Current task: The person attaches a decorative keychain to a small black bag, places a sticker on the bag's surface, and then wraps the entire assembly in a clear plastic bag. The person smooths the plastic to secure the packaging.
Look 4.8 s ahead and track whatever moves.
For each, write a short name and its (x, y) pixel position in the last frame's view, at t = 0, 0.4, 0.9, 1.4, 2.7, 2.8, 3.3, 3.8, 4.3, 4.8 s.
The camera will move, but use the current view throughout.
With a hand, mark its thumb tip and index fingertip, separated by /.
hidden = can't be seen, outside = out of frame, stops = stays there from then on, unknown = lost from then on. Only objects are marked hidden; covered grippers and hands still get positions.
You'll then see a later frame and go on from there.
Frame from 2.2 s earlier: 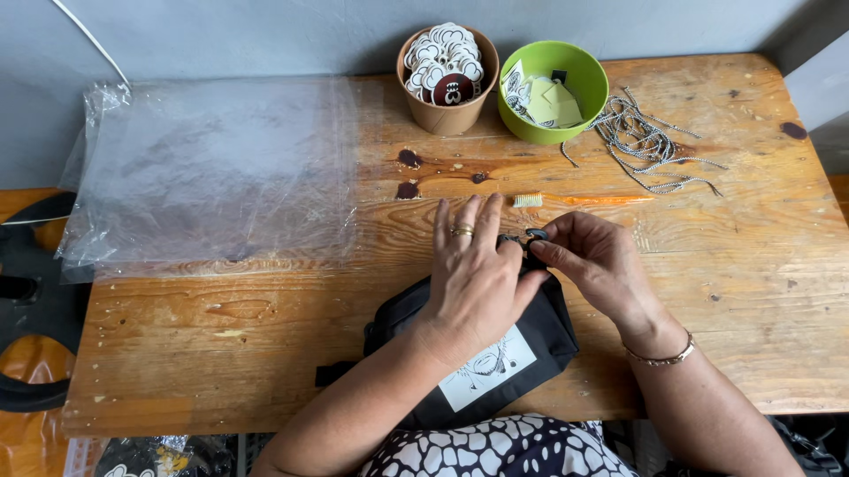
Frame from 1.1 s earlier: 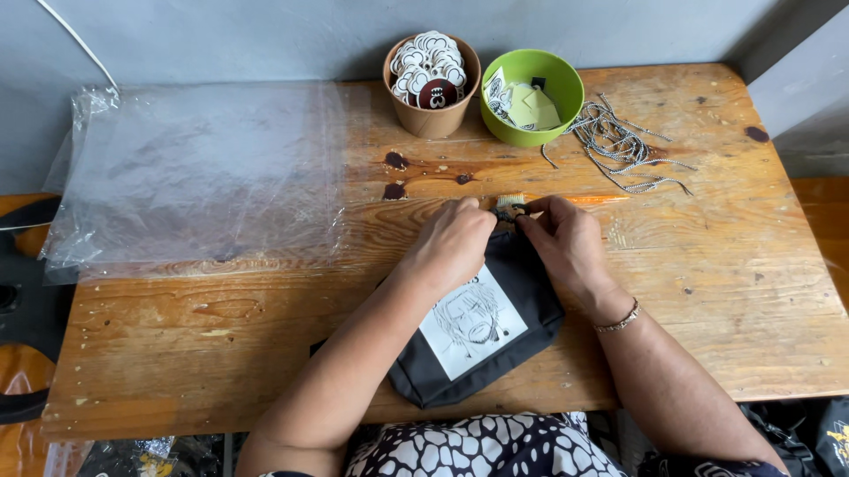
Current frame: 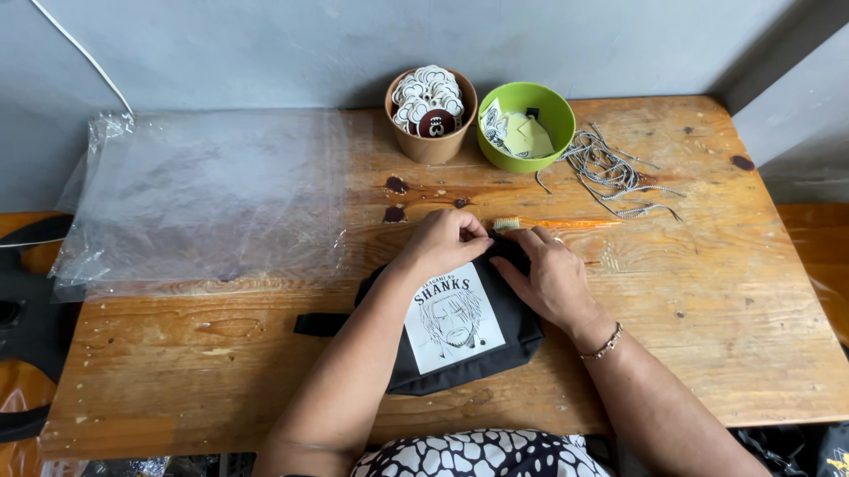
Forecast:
brown and white skull-and-crossbones tag: (436, 125) (436, 125) (436, 125) (436, 125) (436, 115) (435, 104) (459, 131) (472, 216) (467, 286) (469, 275)
left hand: (487, 242)/(485, 238) (485, 253)/(487, 244) (476, 256)/(483, 247) (458, 210)/(459, 219) (418, 109)/(417, 102) (412, 98)/(416, 93) (458, 137)/(454, 115) (456, 208)/(457, 201) (464, 270)/(465, 256) (471, 251)/(473, 242)
right hand: (496, 265)/(505, 235) (497, 262)/(503, 235) (497, 267)/(501, 246) (497, 246)/(493, 234) (443, 99)/(444, 92) (436, 99)/(436, 76) (458, 140)/(471, 127) (485, 238)/(487, 231) (465, 277)/(466, 258) (544, 201)/(548, 194)

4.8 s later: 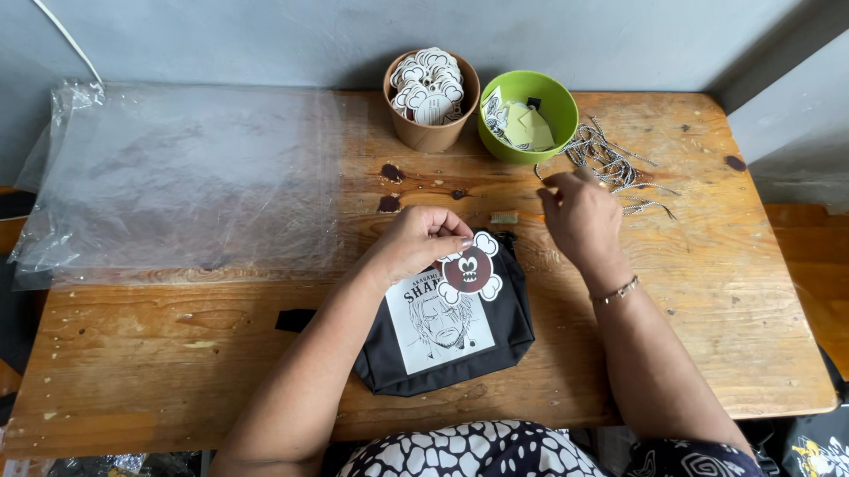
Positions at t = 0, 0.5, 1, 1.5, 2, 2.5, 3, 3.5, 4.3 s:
brown and white skull-and-crossbones tag: (467, 269) (463, 264) (465, 256) (470, 251) (472, 245) (471, 247) (482, 248) (478, 267) (477, 269)
short black-and-white string: (539, 171) (557, 165) (504, 234) (493, 264) (476, 238) (478, 236) (481, 240) hidden hidden
left hand: (471, 245)/(472, 235) (465, 239)/(469, 225) (461, 231)/(466, 220) (466, 239)/(473, 222) (467, 237)/(477, 226) (473, 241)/(480, 197) (490, 262)/(489, 231) (488, 244)/(490, 228) (486, 244)/(486, 242)
right hand: (542, 194)/(547, 187) (548, 196)/(559, 197) (529, 240)/(519, 229) (506, 259)/(505, 251) (488, 242)/(490, 232) (487, 234)/(487, 226) (486, 240)/(486, 233) (490, 246)/(491, 236) (489, 248)/(489, 238)

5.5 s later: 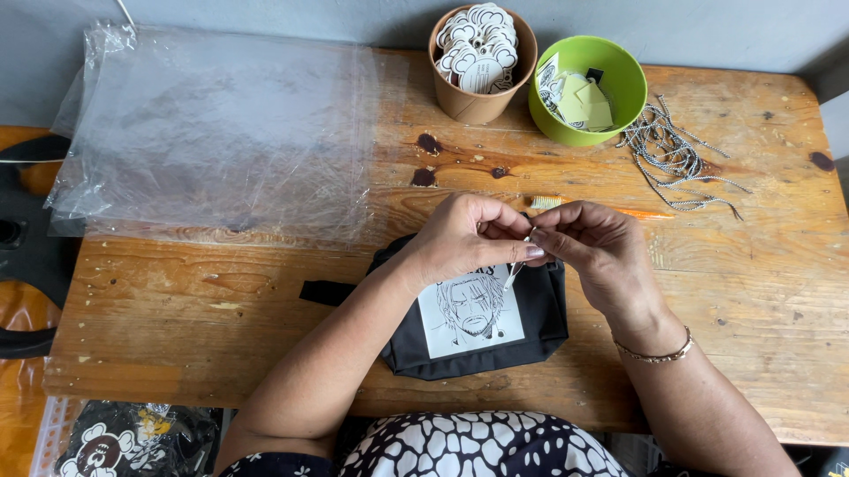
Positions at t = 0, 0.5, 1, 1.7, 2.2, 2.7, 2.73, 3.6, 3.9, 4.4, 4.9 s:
brown and white skull-and-crossbones tag: (517, 264) (516, 255) (516, 242) (523, 236) (527, 238) (529, 254) (529, 254) (523, 244) (527, 269) (539, 290) (525, 301)
short black-and-white string: (531, 233) (526, 233) (524, 225) (538, 225) (537, 222) (546, 263) (546, 263) (516, 261) (510, 268) (541, 246) (515, 269)
left hand: (545, 260)/(541, 239) (513, 236)/(522, 223) (509, 230)/(523, 215) (528, 233)/(534, 226) (524, 236)/(543, 180) (540, 231)/(545, 230) (542, 231)/(548, 230) (511, 207)/(514, 214) (516, 207)/(516, 208) (519, 246)/(523, 241) (513, 238)/(512, 246)
right hand: (533, 235)/(536, 224) (522, 242)/(527, 228) (532, 232)/(534, 224) (538, 230)/(557, 216) (538, 231)/(551, 210) (540, 232)/(542, 226) (541, 232)/(542, 226) (523, 273)/(511, 260) (520, 262)/(522, 254) (556, 247)/(554, 246) (524, 251)/(519, 241)

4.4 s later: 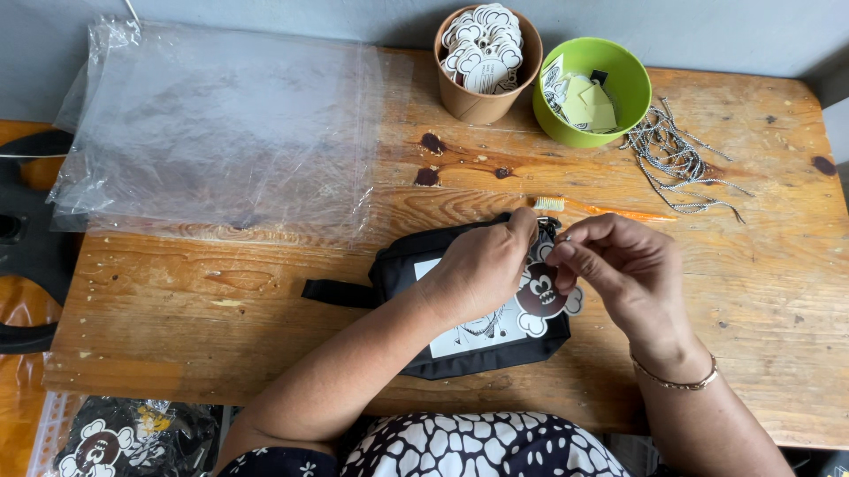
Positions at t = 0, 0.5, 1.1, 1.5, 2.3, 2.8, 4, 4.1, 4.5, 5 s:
small black pouch with white Shanks print: (472, 302) (472, 302) (470, 303) (462, 307) (467, 313) (471, 299) (469, 321) (472, 318) stops
brown and white skull-and-crossbones tag: (541, 290) (527, 301) (538, 338) (522, 332) (520, 337) (526, 301) (515, 282) (517, 279) (515, 278) (519, 272)
short black-and-white string: (544, 246) (518, 269) (518, 281) hidden hidden hidden (505, 223) (507, 222) (505, 218) hidden
left hand: (522, 246)/(526, 241) (516, 238)/(515, 246) (514, 242)/(513, 234) (501, 235)/(514, 231) (538, 245)/(527, 250) (535, 207)/(531, 220) (493, 226)/(499, 219) (497, 224)/(501, 217) stops
right hand: (559, 248)/(557, 247) (527, 251)/(521, 242) (522, 289)/(521, 297) (501, 288)/(500, 294) (498, 290)/(492, 294) (518, 256)/(511, 255) (508, 240)/(508, 244) (511, 235)/(510, 242) (505, 234)/(505, 232) (504, 221)/(505, 224)

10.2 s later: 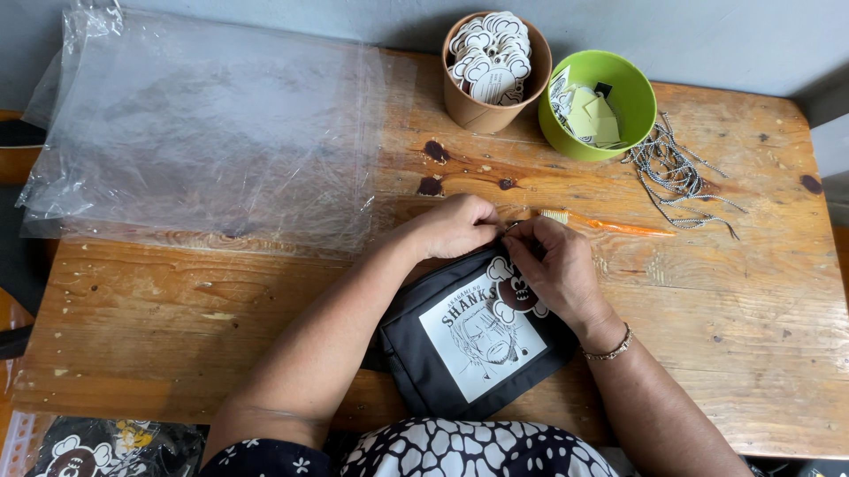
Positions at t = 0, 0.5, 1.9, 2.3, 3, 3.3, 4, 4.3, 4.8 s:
short black-and-white string: (508, 228) (504, 256) hidden (517, 250) (518, 259) (516, 257) (510, 252) (515, 241) (511, 251)
left hand: (499, 231)/(504, 234) (503, 228)/(494, 238) (518, 230)/(510, 237) (508, 242)/(521, 238) (510, 257)/(512, 250) (512, 241)/(515, 228) (507, 244)/(511, 238) (504, 235)/(505, 234) (500, 249)/(506, 248)
right hand: (509, 243)/(510, 239) (532, 263)/(523, 245) (519, 247)/(516, 249) (525, 242)/(519, 248) (519, 257)/(517, 245) (523, 249)/(518, 237) (519, 246)/(514, 242) (518, 259)/(516, 254) (516, 248)/(518, 243)

